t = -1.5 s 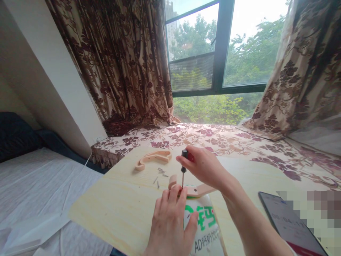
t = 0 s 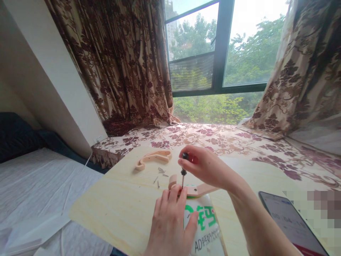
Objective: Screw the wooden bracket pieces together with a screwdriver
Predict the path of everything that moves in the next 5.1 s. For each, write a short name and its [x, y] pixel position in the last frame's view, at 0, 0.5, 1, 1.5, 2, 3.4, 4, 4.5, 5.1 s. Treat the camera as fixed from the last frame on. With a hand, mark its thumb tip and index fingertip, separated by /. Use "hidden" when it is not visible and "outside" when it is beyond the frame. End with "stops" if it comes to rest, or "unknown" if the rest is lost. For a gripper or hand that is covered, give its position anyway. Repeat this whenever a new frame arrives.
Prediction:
left hand: [192, 212]/[187, 190] [191, 211]/[187, 189] [191, 211]/[187, 189] [191, 211]/[188, 190] [191, 211]/[187, 190] [192, 211]/[187, 189] [189, 213]/[186, 190] [165, 166]/[172, 165] [183, 193]/[181, 189]

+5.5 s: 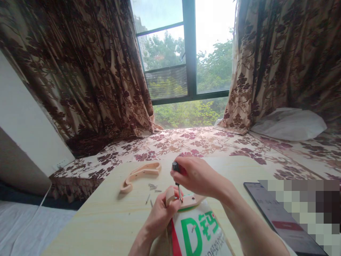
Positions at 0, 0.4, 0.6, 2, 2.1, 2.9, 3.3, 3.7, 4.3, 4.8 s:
left hand: [182, 201]/[180, 203] [183, 199]/[180, 203] [182, 199]/[182, 202] [183, 203]/[179, 199] [182, 203]/[180, 201] [183, 198]/[182, 199] [182, 200]/[182, 200] [184, 204]/[181, 200] [184, 203]/[182, 200] [184, 204]/[182, 192]

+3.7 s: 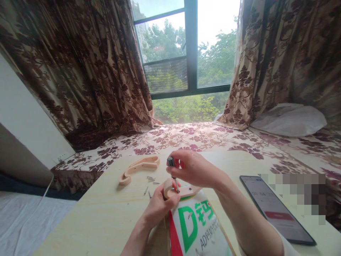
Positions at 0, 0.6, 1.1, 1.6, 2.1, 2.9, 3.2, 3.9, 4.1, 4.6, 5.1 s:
left hand: [179, 196]/[177, 192] [180, 195]/[178, 192] [179, 195]/[178, 185] [189, 221]/[178, 198] [186, 216]/[179, 193] stops
right hand: [172, 170]/[175, 171] [170, 170]/[178, 173] [171, 163]/[180, 167] [172, 170]/[177, 170] [172, 167]/[176, 170] [175, 169]/[179, 168] [171, 170]/[179, 172] [173, 169]/[176, 169] [171, 167]/[177, 170] [171, 164]/[177, 167] [171, 163]/[182, 167]

